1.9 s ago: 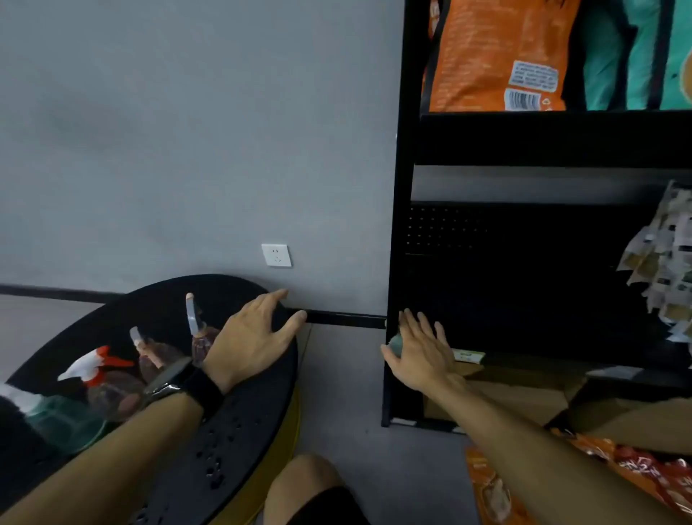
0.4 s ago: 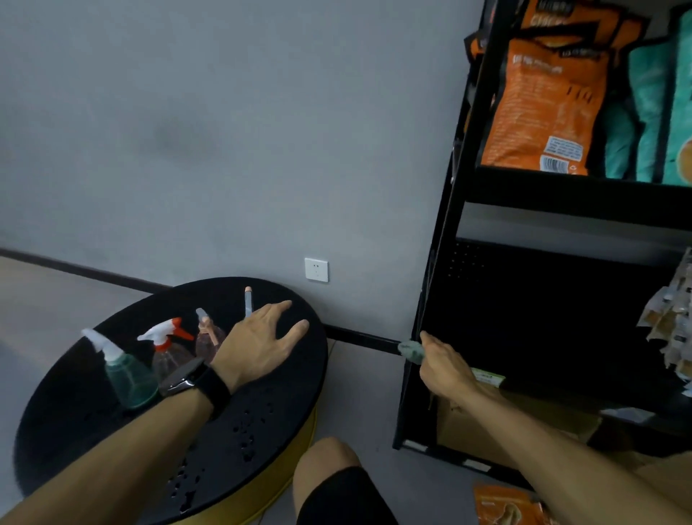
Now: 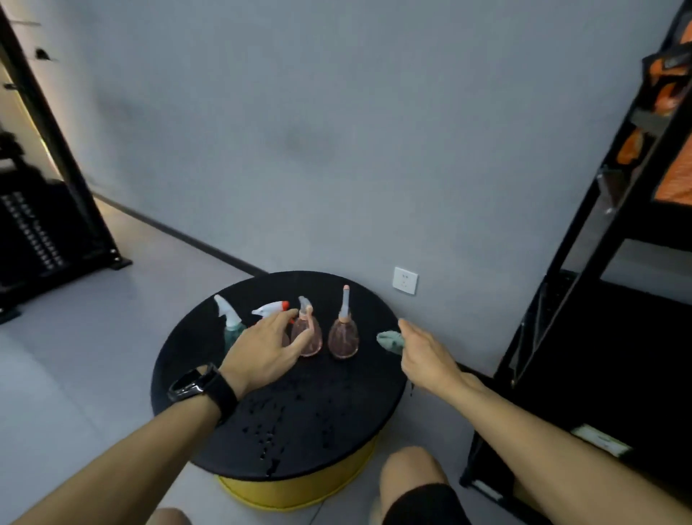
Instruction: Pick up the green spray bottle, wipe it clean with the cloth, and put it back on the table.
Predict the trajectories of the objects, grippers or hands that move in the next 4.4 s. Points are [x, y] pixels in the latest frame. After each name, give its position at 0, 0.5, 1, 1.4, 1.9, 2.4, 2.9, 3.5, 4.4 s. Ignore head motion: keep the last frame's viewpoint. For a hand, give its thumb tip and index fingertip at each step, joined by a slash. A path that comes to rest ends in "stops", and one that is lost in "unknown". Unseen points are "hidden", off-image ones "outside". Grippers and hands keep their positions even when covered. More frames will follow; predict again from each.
green spray bottle: [232, 330] [232, 330] [232, 330] [234, 339] [235, 344] [241, 335] [234, 325] [235, 343] [264, 363]
green cloth: [391, 342] [293, 335] [278, 347] [278, 361] [284, 353] [250, 287] [234, 316] [236, 336] [262, 343]
left hand: [312, 328]/[301, 309] [237, 350]/[228, 327] [229, 335]/[216, 324] [237, 329]/[233, 318] [233, 320]/[234, 325] [233, 295]/[230, 309] [234, 278]/[243, 294] [224, 312]/[248, 315] [262, 328]/[285, 334]
right hand: [412, 346]/[404, 319] [312, 339]/[301, 300] [297, 348]/[287, 341] [292, 362]/[285, 341] [297, 352]/[292, 334] [264, 293]/[261, 265] [237, 346]/[244, 279] [225, 368]/[241, 301] [261, 351]/[268, 321]

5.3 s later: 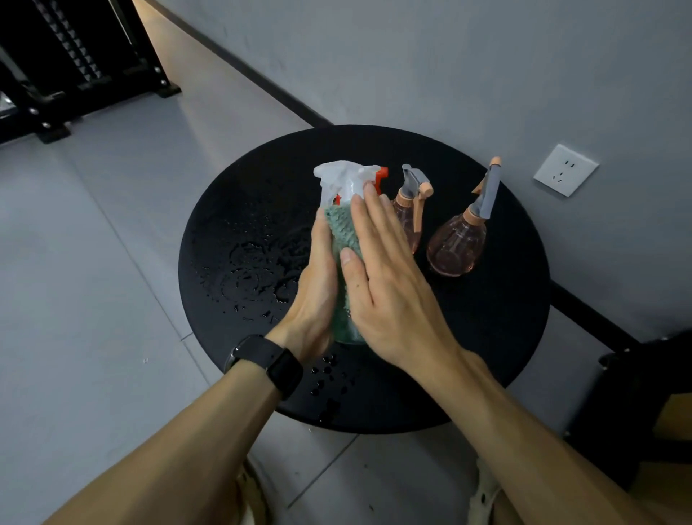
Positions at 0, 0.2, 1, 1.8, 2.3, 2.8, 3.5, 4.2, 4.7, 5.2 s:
green spray bottle: [342, 271] [335, 260] [339, 262] [353, 266] [336, 256] [349, 266] [354, 263] [339, 254] [355, 266] [340, 254]
green cloth: [342, 236] [340, 250] [346, 237] [356, 225] [345, 252] [355, 222] [358, 232] [352, 249] [363, 227] [353, 245]
left hand: [327, 207]/[382, 221] [312, 200]/[374, 224] [326, 198]/[384, 219] [361, 213]/[401, 218] [336, 205]/[375, 221] [357, 210]/[390, 222] [356, 221]/[392, 232] [338, 206]/[380, 222] [357, 220]/[392, 223] [346, 210]/[379, 225]
right hand: [349, 245]/[359, 190] [346, 265]/[355, 211] [349, 245]/[361, 193] [361, 236]/[372, 184] [352, 264]/[363, 209] [357, 234]/[370, 181] [364, 242]/[374, 187] [349, 260]/[365, 206] [364, 237]/[377, 187] [352, 254]/[367, 203]

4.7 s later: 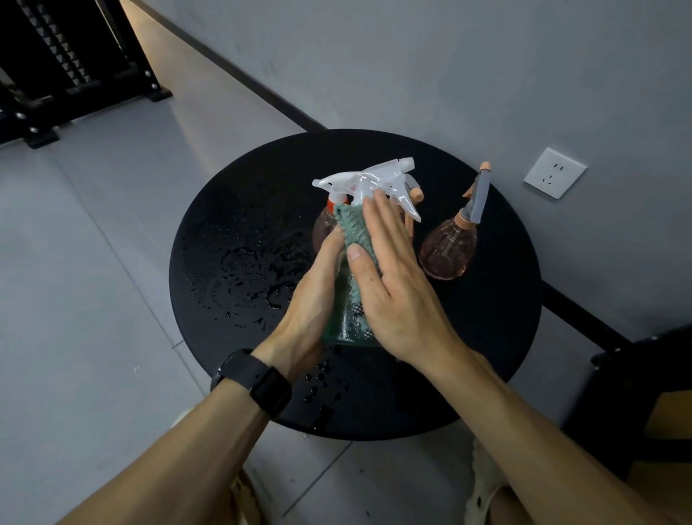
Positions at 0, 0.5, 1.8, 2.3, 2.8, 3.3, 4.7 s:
green spray bottle: [346, 273] [331, 261] [349, 277] [329, 261] [345, 278] [325, 259] [343, 268]
green cloth: [354, 234] [344, 252] [360, 231] [349, 248] [356, 228] [345, 254] [363, 228]
left hand: [348, 226]/[383, 229] [337, 217]/[370, 231] [350, 221]/[392, 242] [334, 212]/[366, 233] [351, 223]/[384, 234] [331, 208]/[361, 229] [341, 216]/[380, 229]
right hand: [354, 244]/[367, 194] [343, 262]/[357, 210] [355, 239]/[370, 190] [342, 260]/[362, 207] [351, 236]/[368, 185] [339, 264]/[357, 211] [346, 234]/[370, 183]

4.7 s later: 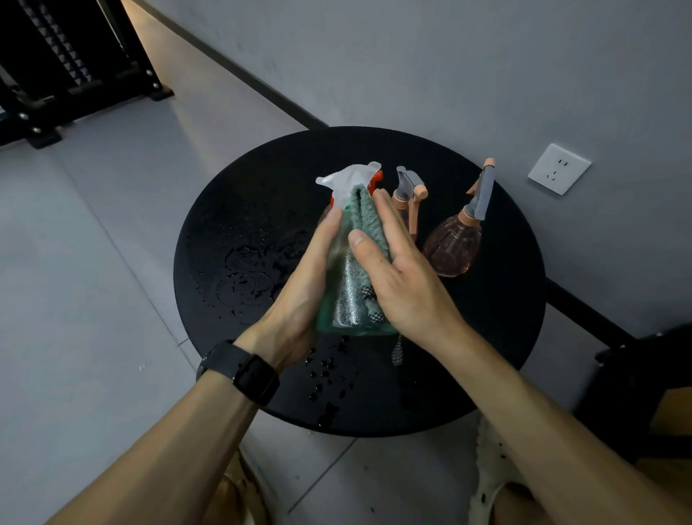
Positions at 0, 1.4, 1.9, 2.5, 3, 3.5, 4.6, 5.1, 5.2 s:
green spray bottle: [348, 265] [339, 233] [303, 257] [306, 254] [328, 257] [344, 264] [370, 280] [364, 274] [371, 280]
green cloth: [368, 225] [265, 257] [315, 224] [319, 252] [358, 251] [343, 225] [373, 192] [362, 225] [373, 204]
left hand: [346, 213]/[384, 226] [282, 247]/[295, 255] [292, 223]/[334, 223] [294, 211]/[321, 230] [320, 228]/[326, 220] [350, 230]/[364, 259] [389, 276]/[376, 248] [385, 270]/[366, 243] [394, 283]/[374, 245]
right hand: [351, 231]/[375, 180] [290, 280]/[275, 222] [331, 245]/[339, 188] [328, 253]/[321, 210] [347, 244]/[351, 209] [351, 241]/[348, 190] [389, 215]/[384, 165] [386, 238]/[370, 194] [394, 222]/[381, 171]

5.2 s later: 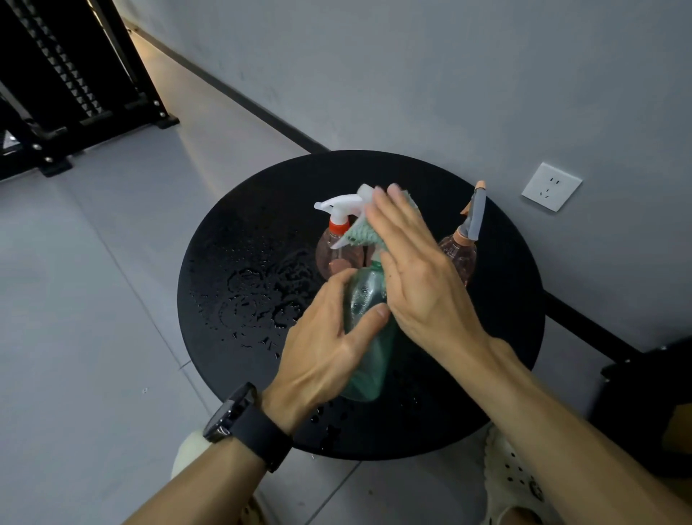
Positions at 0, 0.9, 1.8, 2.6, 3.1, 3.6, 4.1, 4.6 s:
green spray bottle: [368, 303] [357, 309] [341, 302] [347, 320] [335, 320] [338, 319] [329, 313] [302, 294]
green cloth: [368, 229] [356, 213] [345, 221] [347, 210] [327, 243] [338, 238] [343, 230] [332, 255]
left hand: [389, 306]/[370, 269] [399, 336]/[371, 277] [377, 321]/[354, 270] [364, 289]/[365, 281] [324, 252]/[366, 252] [353, 269]/[348, 254] [324, 253]/[341, 251] [292, 234]/[321, 250]
right hand: [389, 247]/[375, 199] [374, 230]/[369, 177] [375, 250]/[361, 193] [364, 232]/[358, 181] [350, 263]/[333, 217] [359, 258]/[340, 209] [363, 246]/[351, 196] [354, 271]/[342, 224]

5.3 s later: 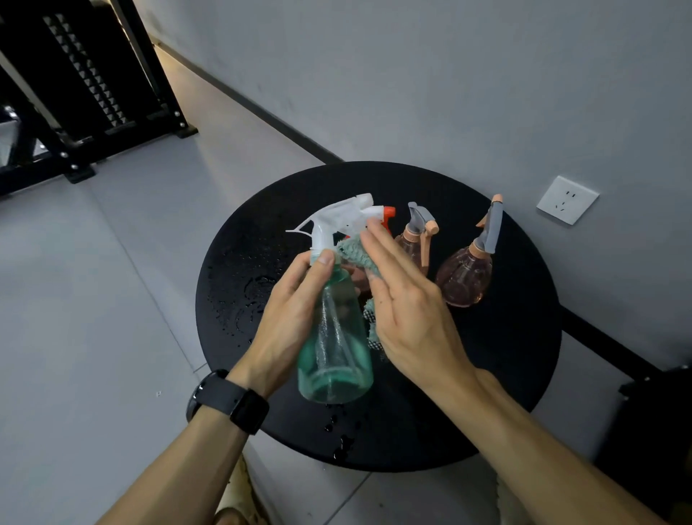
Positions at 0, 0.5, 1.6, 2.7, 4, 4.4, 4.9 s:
green spray bottle: [332, 314] [295, 294] [292, 296] [326, 310] [313, 301] [236, 273] [229, 286]
green cloth: [358, 258] [368, 261] [304, 282] [326, 282] [334, 321] [342, 309] [340, 310]
left hand: [332, 254]/[348, 264] [269, 231]/[297, 258] [282, 261]/[323, 259] [314, 245]/[324, 263] [299, 238]/[319, 253] [212, 224]/[219, 231] [221, 245]/[205, 246]
right hand: [372, 273]/[366, 226] [374, 265]/[367, 226] [332, 303]/[310, 247] [337, 296]/[331, 249] [359, 340]/[333, 294] [363, 327]/[345, 281] [359, 327]/[343, 283]

